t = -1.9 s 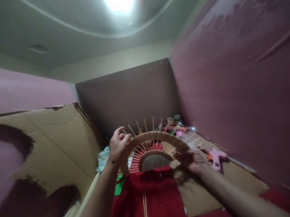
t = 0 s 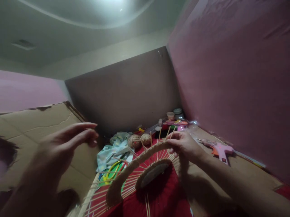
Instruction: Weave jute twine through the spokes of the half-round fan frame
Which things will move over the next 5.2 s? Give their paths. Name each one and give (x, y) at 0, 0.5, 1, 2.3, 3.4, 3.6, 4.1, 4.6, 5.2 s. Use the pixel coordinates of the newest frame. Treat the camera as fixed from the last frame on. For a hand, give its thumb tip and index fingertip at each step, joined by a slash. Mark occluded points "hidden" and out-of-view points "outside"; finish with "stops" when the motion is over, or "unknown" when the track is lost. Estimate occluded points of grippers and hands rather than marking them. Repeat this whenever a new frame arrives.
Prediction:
half-round woven fan frame: (146, 166) (153, 159) (155, 158) (153, 175) (151, 162) (150, 161) stops
jute twine strand: hidden hidden (145, 126) (121, 182) hidden hidden (157, 119) (149, 129) (141, 143)
left hand: (98, 129)/(100, 126) (163, 145)/(167, 146) (134, 119)/(135, 119) (106, 200)/(108, 192) (166, 148)/(170, 150) (154, 139)/(154, 144) (155, 113)/(152, 118) (144, 125)/(141, 128) (137, 146)/(135, 148)
right hand: (166, 140)/(167, 141) (169, 136)/(169, 137) (171, 138)/(171, 139) (173, 141)/(175, 143) (169, 137)/(171, 140) (167, 136)/(169, 137) (166, 136)/(167, 136) (167, 136)/(168, 136) (172, 133)/(170, 127)

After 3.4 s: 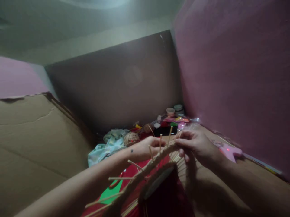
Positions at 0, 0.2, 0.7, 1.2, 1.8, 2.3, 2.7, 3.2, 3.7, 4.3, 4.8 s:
half-round woven fan frame: (152, 170) (150, 168) (150, 167) (150, 168) (149, 166) (151, 172) (150, 173) (149, 173) (145, 180) stops
jute twine strand: hidden hidden (162, 117) (151, 129) (140, 146) (140, 145) (146, 134) (133, 152) (130, 161) (120, 157) (117, 171)
left hand: (170, 152)/(175, 154) (156, 141)/(154, 146) (159, 110)/(154, 116) (145, 124)/(141, 128) (135, 150)/(133, 153) (132, 148)/(134, 151) (142, 129)/(137, 133) (127, 155)/(124, 159) (127, 167)/(128, 169) (111, 155)/(107, 160) (112, 175)/(108, 177)
right hand: (174, 139)/(176, 142) (171, 138)/(173, 139) (170, 137)/(171, 137) (171, 137)/(172, 137) (177, 134)/(174, 127) (157, 142)/(151, 140) (158, 142)/(153, 143) (159, 144)/(153, 143) (152, 153)/(140, 153) (145, 155)/(142, 161) (144, 154)/(141, 158)

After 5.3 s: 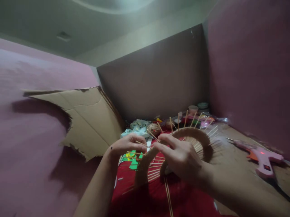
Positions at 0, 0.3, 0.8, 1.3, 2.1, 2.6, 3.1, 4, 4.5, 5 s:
jute twine strand: (149, 148) (146, 147) (134, 154) (141, 153) (138, 158) (128, 163) (137, 162) (138, 165) (131, 169) (131, 163)
left hand: (147, 150)/(146, 151) (143, 150)/(143, 151) (124, 155)/(128, 155) (138, 156)/(138, 158) (136, 162)/(137, 162) (122, 167)/(122, 169) (134, 165)/(137, 165) (137, 170)/(138, 170) (124, 174)/(127, 172) (123, 171)/(128, 163)
right hand: (164, 148)/(155, 146) (159, 147)/(154, 146) (159, 145)/(156, 147) (159, 144)/(156, 147) (149, 157)/(143, 156) (145, 157)/(143, 157) (146, 157)/(143, 157) (143, 166)/(139, 160) (142, 159)/(146, 157) (144, 156)/(147, 153)

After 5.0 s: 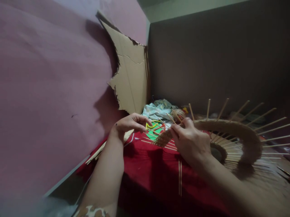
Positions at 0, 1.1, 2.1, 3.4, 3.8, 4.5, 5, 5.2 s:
half-round woven fan frame: (211, 139) (215, 138) (222, 136) (223, 134) (212, 138) (213, 130) (196, 117) (200, 113)
left hand: (147, 131)/(152, 127) (149, 133)/(151, 132) (150, 131)/(152, 127) (165, 140)/(170, 139) (166, 136)/(170, 131) (166, 131)/(173, 124) (157, 126)/(152, 128) (154, 127)/(150, 127)
right hand: (173, 128)/(174, 128) (176, 126)/(176, 124) (183, 122)/(183, 122) (185, 121)/(184, 120) (185, 124)/(180, 118) (204, 140)/(207, 138) (191, 127)/(192, 127) (191, 125)/(194, 125)

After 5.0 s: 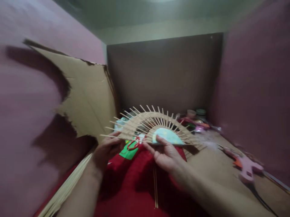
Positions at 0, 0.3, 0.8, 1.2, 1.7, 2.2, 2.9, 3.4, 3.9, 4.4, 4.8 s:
half-round woven fan frame: (159, 127) (161, 122) (186, 116) (187, 116) (196, 120) (196, 120) (191, 118) (188, 119) (185, 121) (191, 119) (189, 119)
jute twine strand: hidden hidden (141, 143) (141, 141) (145, 142) (141, 142) (142, 158) (143, 160) (144, 154) (144, 148) (143, 149)
left hand: (127, 144)/(122, 149) (124, 147)/(120, 149) (138, 135)/(139, 141) (138, 135)/(136, 138) (143, 139)/(141, 146) (139, 140)/(141, 139) (138, 145)/(137, 149) (148, 149)/(149, 152) (143, 145)/(138, 150) (141, 143)/(142, 144) (141, 142)/(142, 142)
right hand: (157, 137)/(158, 136) (155, 135)/(157, 135) (173, 134)/(175, 134) (174, 135)/(174, 133) (171, 139)/(167, 139) (173, 140)/(168, 140) (176, 141)/(174, 143) (176, 141)/(173, 143) (173, 143)/(172, 144) (174, 139)/(174, 140) (173, 141)/(172, 143)

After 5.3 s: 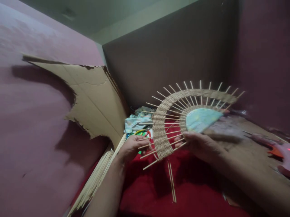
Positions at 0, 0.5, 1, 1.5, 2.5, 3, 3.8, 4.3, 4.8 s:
half-round woven fan frame: (190, 110) (184, 113) (188, 113) (185, 114) (183, 115) (182, 116) (181, 119) (180, 119) (177, 123)
jute twine strand: (153, 152) (152, 148) (152, 144) (153, 148) (152, 147) (150, 143) (149, 140) (149, 139) hidden
left hand: (151, 142)/(150, 147) (148, 140)/(146, 143) (147, 136)/(141, 139) (147, 137)/(147, 139) (151, 136)/(151, 136) (146, 132)/(145, 135) (144, 132)/(144, 133) (143, 131)/(139, 132) (152, 132)/(151, 133)
right hand: (184, 134)/(181, 137) (184, 137)/(181, 140) (183, 136)/(182, 137) (183, 137)/(183, 139) (186, 137)/(185, 139) (184, 138)/(184, 140) (185, 138)/(186, 140) (187, 138)/(189, 140) (186, 142)/(189, 145)

